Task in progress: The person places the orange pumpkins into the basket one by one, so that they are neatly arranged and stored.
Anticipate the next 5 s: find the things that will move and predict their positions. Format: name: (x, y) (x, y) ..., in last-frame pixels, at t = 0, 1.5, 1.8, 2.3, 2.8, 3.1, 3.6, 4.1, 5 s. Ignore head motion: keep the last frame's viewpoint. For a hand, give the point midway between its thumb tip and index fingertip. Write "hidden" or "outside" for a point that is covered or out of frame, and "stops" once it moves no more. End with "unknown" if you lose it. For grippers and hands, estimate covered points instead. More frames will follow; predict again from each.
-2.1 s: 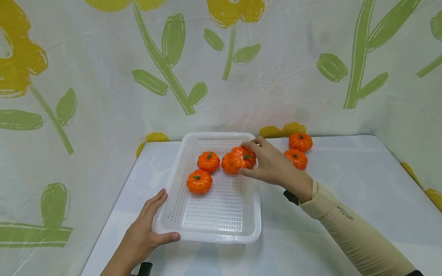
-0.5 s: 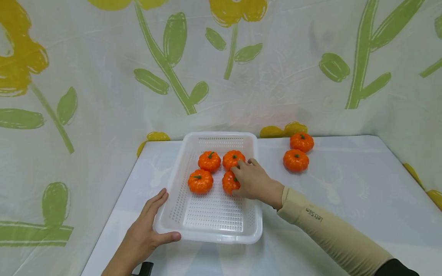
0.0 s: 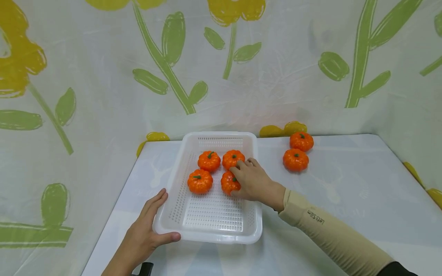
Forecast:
right hand: (229, 184) (243, 160) (256, 155) (281, 154) (291, 157) (292, 160) stops

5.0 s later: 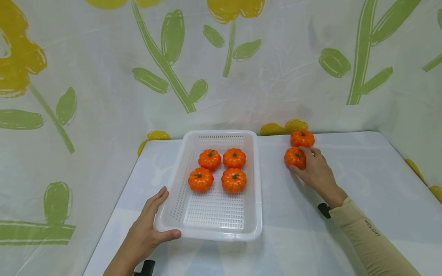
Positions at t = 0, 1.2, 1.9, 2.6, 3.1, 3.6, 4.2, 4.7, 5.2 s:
small orange pumpkin: (296, 158) (296, 155) (296, 143) (278, 140) (252, 145) (220, 161) (197, 186) (189, 199) (191, 209)
right hand: (295, 159) (296, 155) (295, 144) (276, 140) (251, 147) (219, 163) (194, 187) (187, 201) (188, 210)

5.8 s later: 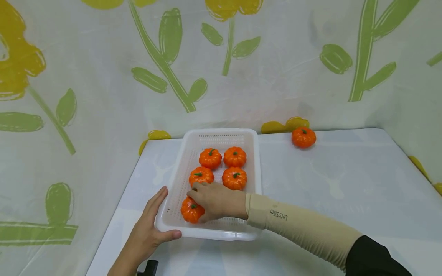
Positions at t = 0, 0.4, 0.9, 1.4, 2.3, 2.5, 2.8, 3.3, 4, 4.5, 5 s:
right hand: (192, 210) (189, 202) (199, 185) (221, 163) (293, 138) (302, 138) (304, 135) (303, 137) stops

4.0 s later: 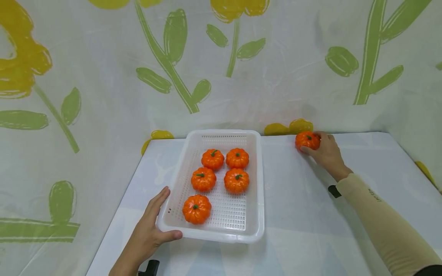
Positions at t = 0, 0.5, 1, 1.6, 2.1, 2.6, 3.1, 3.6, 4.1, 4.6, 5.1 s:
small orange pumpkin: (307, 142) (309, 143) (305, 142) (296, 138) (286, 135) (270, 137) (258, 147) (247, 164) (239, 187) (238, 204) (235, 214)
right hand: (308, 141) (309, 141) (306, 141) (296, 137) (286, 135) (272, 137) (259, 148) (248, 166) (240, 190) (237, 205) (234, 214)

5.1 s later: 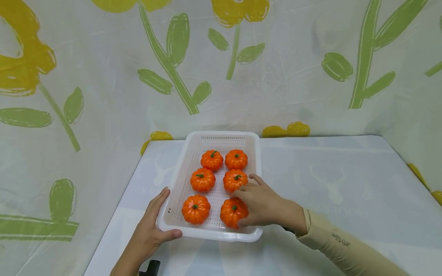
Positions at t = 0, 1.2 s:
right hand: (233, 213) (277, 155)

